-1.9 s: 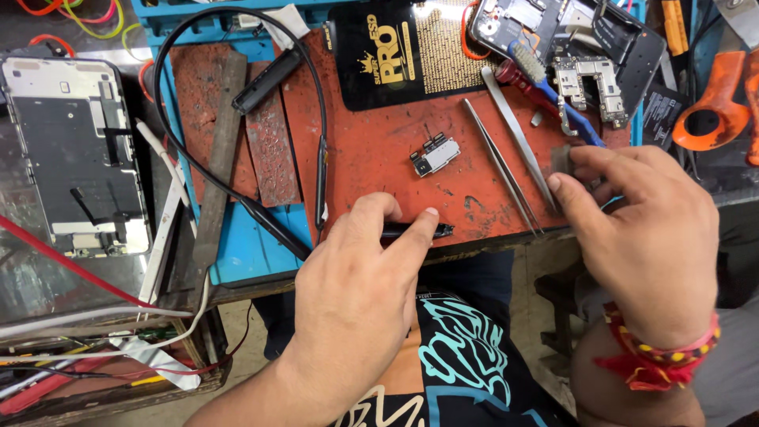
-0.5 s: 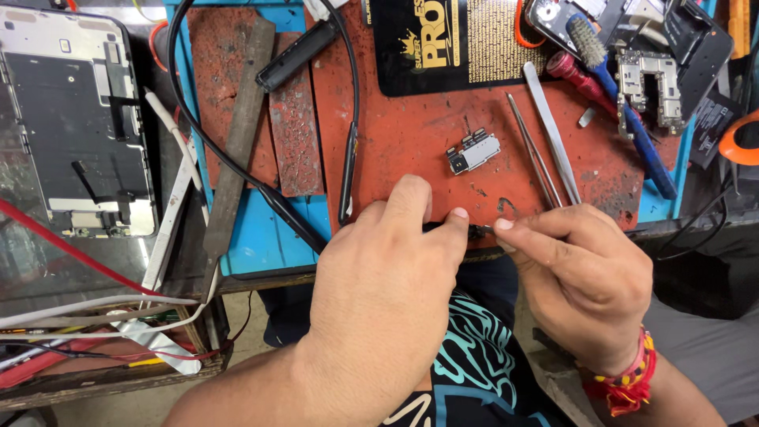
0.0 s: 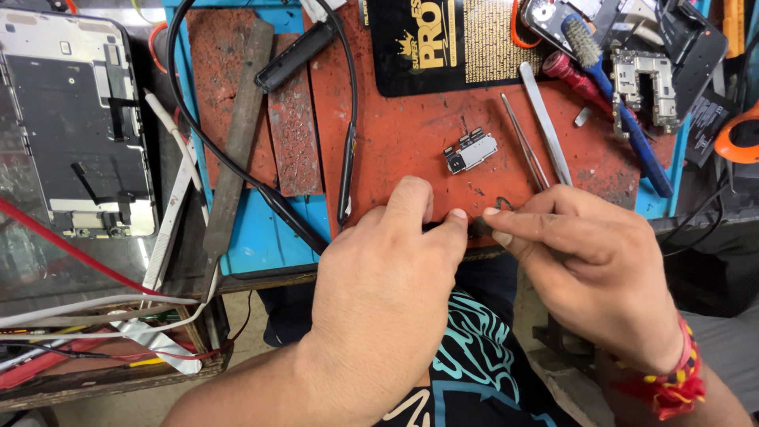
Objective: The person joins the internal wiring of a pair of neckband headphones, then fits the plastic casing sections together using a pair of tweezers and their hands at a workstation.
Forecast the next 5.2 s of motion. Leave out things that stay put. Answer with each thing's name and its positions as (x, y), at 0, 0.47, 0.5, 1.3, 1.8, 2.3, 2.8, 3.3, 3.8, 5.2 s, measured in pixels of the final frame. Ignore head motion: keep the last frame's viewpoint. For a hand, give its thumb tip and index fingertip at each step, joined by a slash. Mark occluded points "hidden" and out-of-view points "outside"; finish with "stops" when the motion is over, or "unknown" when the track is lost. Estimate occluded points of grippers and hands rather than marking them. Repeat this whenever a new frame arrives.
small razor blade: (480, 225) (486, 227) (485, 227) (486, 225) (488, 226) (492, 243) (482, 240) (483, 236) (489, 227) (483, 222)
left hand: (449, 247)/(457, 221) (442, 255)/(457, 218) (442, 255)/(458, 218) (440, 255)/(458, 217) (446, 247)/(456, 231) (436, 261)/(458, 218) (437, 259)/(455, 214) (436, 269)/(456, 213) (432, 271)/(454, 214) (437, 258)/(455, 217)
right hand: (508, 237)/(497, 216) (510, 235)/(503, 217) (510, 235)/(502, 217) (507, 236)/(498, 221) (511, 239)/(499, 216) (510, 245)/(513, 240) (504, 254)/(497, 247) (506, 246)/(494, 246) (508, 237)/(511, 224) (511, 238)/(507, 219)

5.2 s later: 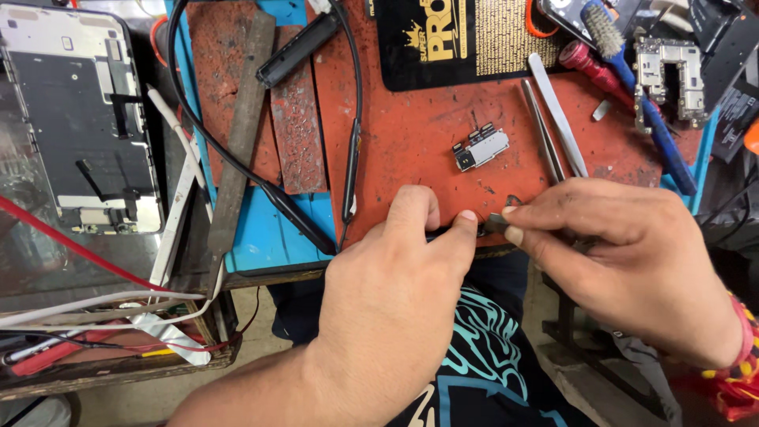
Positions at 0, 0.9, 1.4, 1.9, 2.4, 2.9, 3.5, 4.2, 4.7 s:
small razor blade: (497, 223) (503, 246) (497, 239) (502, 229) (626, 145) (624, 154) stops
pointed steel tweezers: (543, 136) (543, 136) (543, 136) (543, 136) (543, 136) (563, 163) (632, 273) (619, 267) (601, 273)
black headphone casing with circuit board: (444, 231) (448, 229) (446, 232) (449, 230) (450, 236) (452, 236) (461, 239) stops
left hand: (448, 259)/(467, 216) (444, 268)/(470, 212) (449, 271)/(466, 211) (445, 273)/(468, 207) (440, 284)/(467, 214) (448, 281)/(471, 212) (459, 285)/(464, 216) (466, 269)/(462, 219) (467, 268)/(461, 224)
right hand: (525, 237)/(521, 217) (523, 244)/(526, 238) (526, 253)/(514, 243) (523, 238)/(520, 238) (646, 178)/(666, 154) (585, 178)/(606, 146) (550, 257)/(584, 264) (540, 262)/(576, 267) (527, 261)/(567, 271)

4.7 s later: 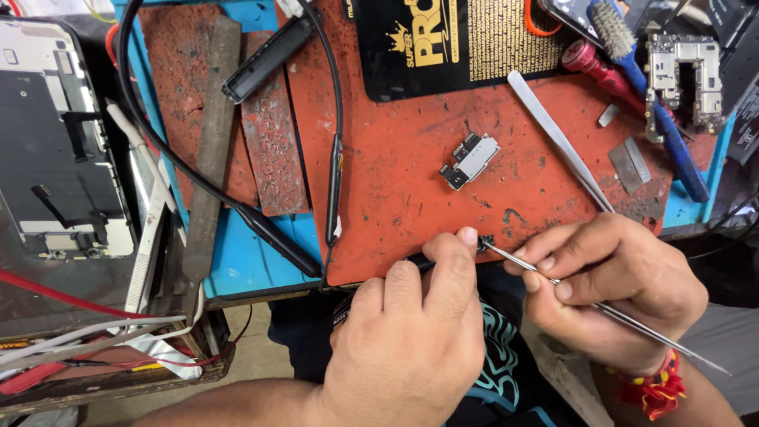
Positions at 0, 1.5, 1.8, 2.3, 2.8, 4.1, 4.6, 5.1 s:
pointed steel tweezers: (605, 306) (611, 311) (600, 313) (630, 300) (639, 266) (625, 311) (612, 316) (594, 328)
left hand: (459, 283)/(453, 236) (454, 296)/(459, 233) (458, 292)/(456, 232) (458, 283)/(453, 229) (453, 302)/(461, 230) (449, 307)/(465, 237) (453, 309)/(461, 236) (455, 310)/(465, 235)
right hand: (525, 273)/(568, 285) (520, 273)/(570, 283) (511, 263)/(559, 279) (525, 258)/(571, 282) (540, 249)/(584, 262) (528, 277)/(567, 287) (519, 273)/(564, 289) (508, 272)/(555, 291)

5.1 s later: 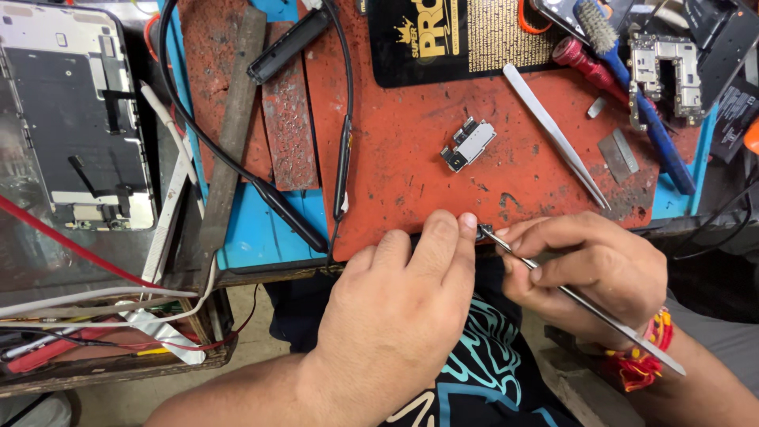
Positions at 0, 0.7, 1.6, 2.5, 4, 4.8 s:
pointed steel tweezers: (581, 300) (596, 310) (625, 273) (599, 342) (587, 320) (569, 333)
black headphone casing with circuit board: (455, 237) hidden (478, 235) (484, 268) hidden hidden
left hand: (452, 285)/(462, 214) (453, 273)/(460, 218) (446, 288)/(464, 217) (472, 300)/(498, 257) (480, 283)/(491, 246) (484, 287)/(494, 246)
right hand: (502, 255)/(545, 268) (487, 253)/(513, 253) (531, 249)/(554, 245) (529, 310)/(580, 316) (514, 284)/(554, 290) (501, 282)/(543, 299)

